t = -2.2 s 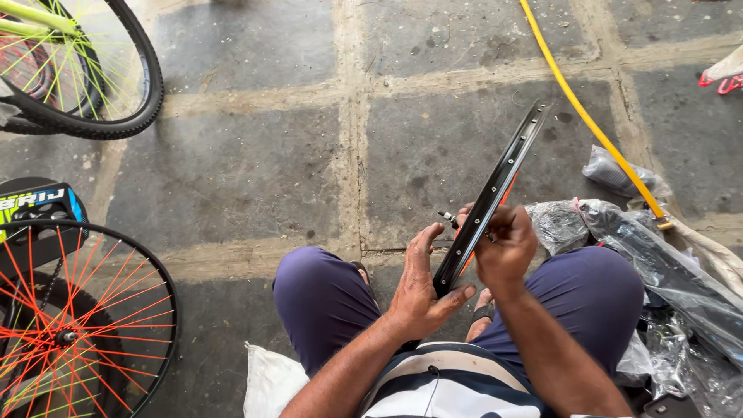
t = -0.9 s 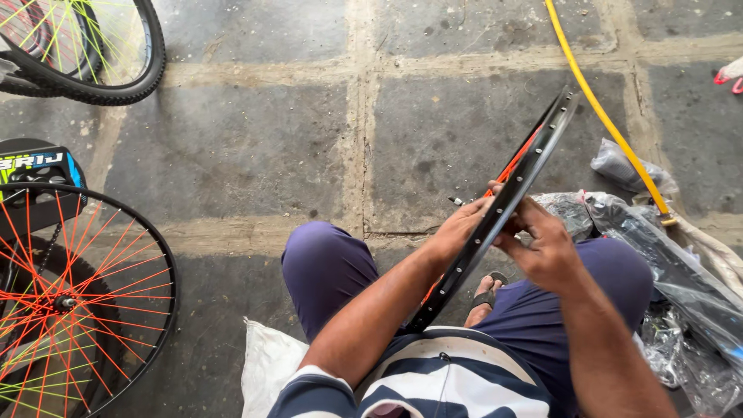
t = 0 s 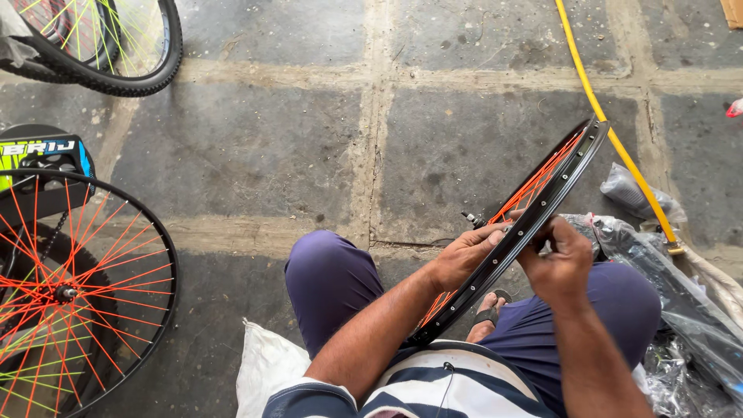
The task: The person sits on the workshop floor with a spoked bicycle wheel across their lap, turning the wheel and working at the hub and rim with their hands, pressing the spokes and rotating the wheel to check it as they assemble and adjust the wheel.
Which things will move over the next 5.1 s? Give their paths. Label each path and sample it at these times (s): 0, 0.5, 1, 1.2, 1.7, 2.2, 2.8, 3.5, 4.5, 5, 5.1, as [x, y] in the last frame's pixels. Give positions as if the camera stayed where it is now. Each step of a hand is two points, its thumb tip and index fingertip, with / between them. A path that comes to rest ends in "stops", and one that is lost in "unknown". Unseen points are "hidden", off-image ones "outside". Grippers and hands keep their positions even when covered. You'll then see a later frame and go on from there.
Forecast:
black bicycle wheel with orange spokes: [507, 232] [512, 242] [517, 237] [516, 237] [527, 237] [525, 235] [547, 230] [553, 215] [572, 173] stops
left hand: [498, 234]/[519, 231] [502, 247]/[517, 252] [505, 226]/[522, 229] [498, 234]/[518, 231] [506, 232]/[529, 232] [512, 228]/[535, 231] [519, 234]/[542, 230] [513, 208]/[550, 222] [573, 221]/[584, 164] [582, 229]/[584, 180] [579, 227]/[579, 177]
right hand: [510, 237]/[517, 220] [509, 236]/[523, 231] [509, 231]/[527, 228] [507, 238]/[524, 232] [515, 244]/[529, 227] [527, 257]/[524, 219] [541, 246]/[551, 226] [536, 241]/[547, 211] [570, 171]/[552, 167] [544, 196]/[547, 169] [547, 213]/[543, 176]

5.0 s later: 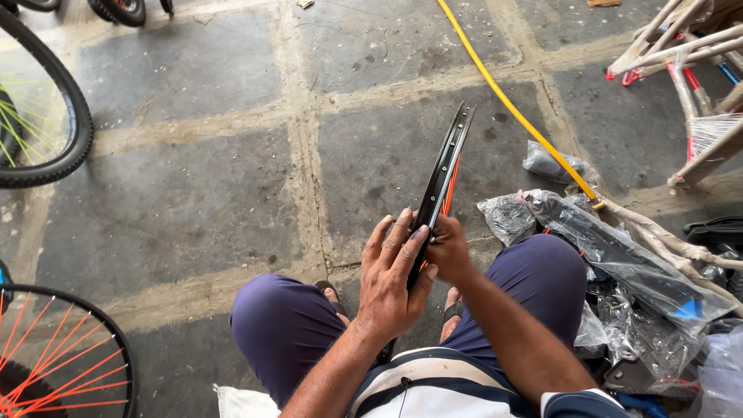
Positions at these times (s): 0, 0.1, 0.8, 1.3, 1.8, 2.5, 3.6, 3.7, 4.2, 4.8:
black bicycle wheel with orange spokes: [427, 221] [423, 219] [433, 218] [432, 214] [434, 216] [429, 218] [426, 207] [424, 206] [432, 212] [431, 218]
left hand: [431, 267]/[421, 229] [428, 266]/[416, 228] [437, 270]/[426, 232] [437, 267]/[425, 228] [438, 273]/[413, 227] [438, 287]/[394, 228] [429, 288]/[398, 235] [428, 289]/[397, 235] [420, 299]/[406, 239] [421, 298]/[406, 237]
right hand: [412, 237]/[408, 215] [417, 251]/[408, 220] [412, 242]/[409, 222] [430, 241]/[430, 223] [429, 249]/[413, 223] [444, 249]/[428, 225] [414, 238]/[434, 246] [417, 248]/[429, 236] [423, 247]/[437, 232] [424, 259]/[415, 236]

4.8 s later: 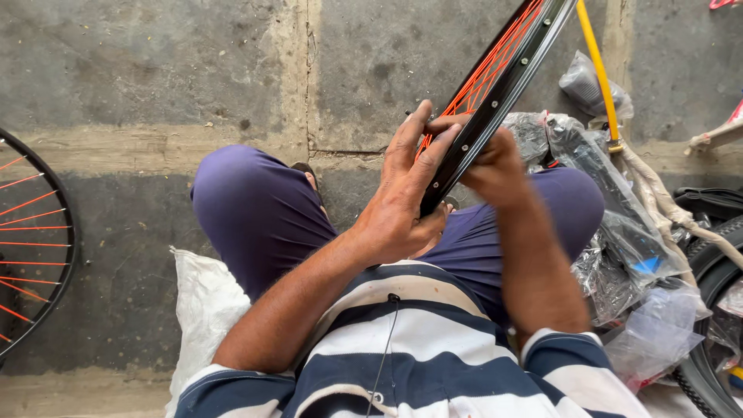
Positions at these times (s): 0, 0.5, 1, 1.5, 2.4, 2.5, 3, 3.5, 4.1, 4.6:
black bicycle wheel with orange spokes: [483, 111] [482, 108] [486, 113] [499, 116] [483, 119] [479, 123] [471, 126] [470, 125] [475, 125] [468, 126]
left hand: [439, 207]/[451, 129] [438, 207]/[451, 126] [441, 209]/[456, 131] [448, 214]/[466, 144] [445, 215]/[451, 145] [444, 215]/[447, 141] [470, 175]/[481, 66] [424, 216]/[434, 144] [425, 216]/[427, 143] [448, 201]/[454, 120]
right hand: [451, 161]/[449, 130] [453, 145]/[479, 156] [460, 159]/[473, 127] [447, 146]/[456, 134] [454, 141]/[478, 144] [449, 145]/[470, 147] [494, 147]/[492, 136] [483, 145]/[457, 128] [469, 176]/[451, 128] [446, 159]/[458, 128]

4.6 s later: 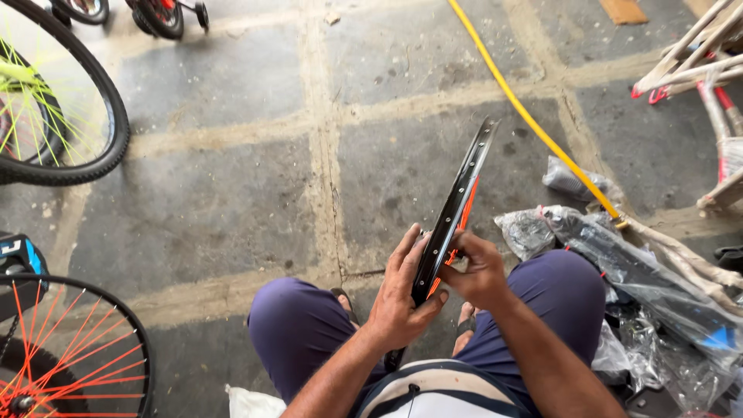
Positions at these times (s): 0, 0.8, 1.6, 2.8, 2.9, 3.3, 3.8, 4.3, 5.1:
black bicycle wheel with orange spokes: [441, 238] [444, 239] [438, 236] [433, 243] [434, 242] [438, 245] [443, 247] [444, 249] [426, 242]
left hand: [440, 299]/[424, 236] [426, 315]/[428, 243] [428, 300]/[417, 233] [429, 301]/[416, 235] [430, 302]/[416, 237] [437, 306]/[422, 239] [437, 312]/[427, 244] [446, 321]/[415, 253] [448, 256]/[421, 192]
right hand: [436, 266]/[438, 240] [430, 270]/[422, 251] [427, 252]/[432, 239] [435, 265]/[421, 243] [429, 265]/[426, 244] [442, 256]/[436, 243] [443, 259]/[453, 253] [446, 279]/[436, 254] [442, 257]/[442, 260]

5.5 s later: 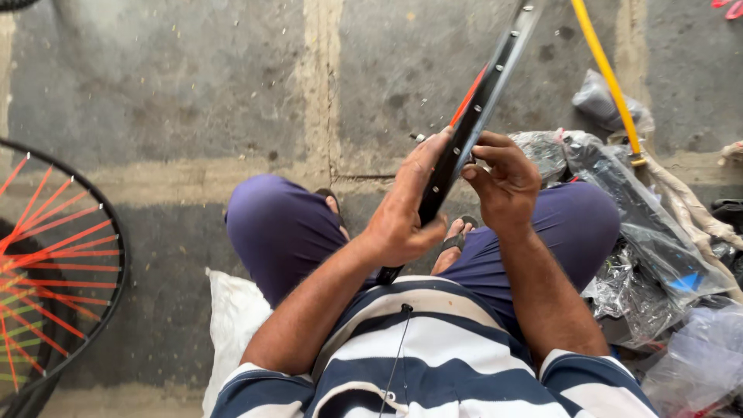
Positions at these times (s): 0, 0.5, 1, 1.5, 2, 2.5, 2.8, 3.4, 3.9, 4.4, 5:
left hand: [437, 213]/[441, 133] [425, 220]/[427, 143] [434, 221]/[442, 145] [432, 226]/[416, 142] [432, 223]/[412, 139] [437, 227]/[413, 142] [434, 222]/[408, 137] [437, 223]/[417, 139] [436, 225]/[419, 138] [435, 224]/[421, 144] [432, 226]/[416, 148]
right hand: [471, 169]/[478, 153] [472, 144]/[456, 138] [431, 160]/[435, 138] [458, 189]/[465, 167] [442, 170]/[445, 142] [427, 164]/[442, 143] [449, 174]/[443, 145] [430, 163]/[446, 139] [436, 152]/[459, 147] [468, 181]/[449, 146] [422, 161]/[431, 140]

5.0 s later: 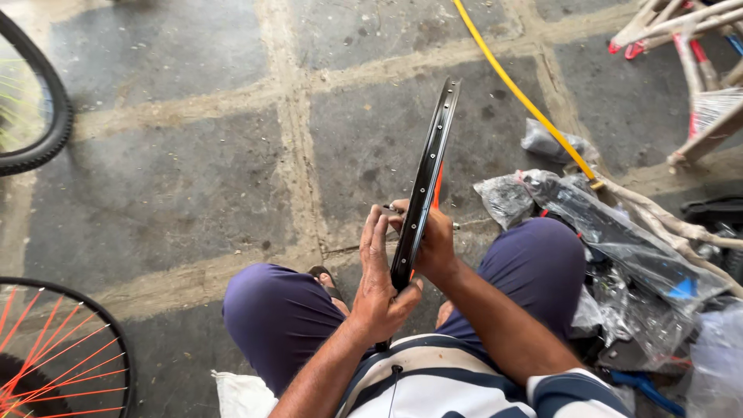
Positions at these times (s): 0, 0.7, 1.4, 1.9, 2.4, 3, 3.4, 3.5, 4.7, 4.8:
left hand: [413, 282]/[379, 217] [415, 283]/[375, 216] [415, 279]/[373, 219] [408, 276]/[372, 209] [407, 278]/[371, 215] [409, 282]/[374, 214] [411, 282]/[379, 214] [412, 282]/[380, 213] [419, 291]/[404, 229] [424, 295]/[406, 231]
right hand: [393, 226]/[395, 206] [404, 237]/[419, 225] [405, 240]/[410, 214] [418, 227]/[396, 204] [404, 220]/[407, 211] [413, 238]/[398, 200] [407, 229]/[413, 208] [406, 224]/[417, 206] [410, 235]/[401, 208] [406, 233]/[409, 210]

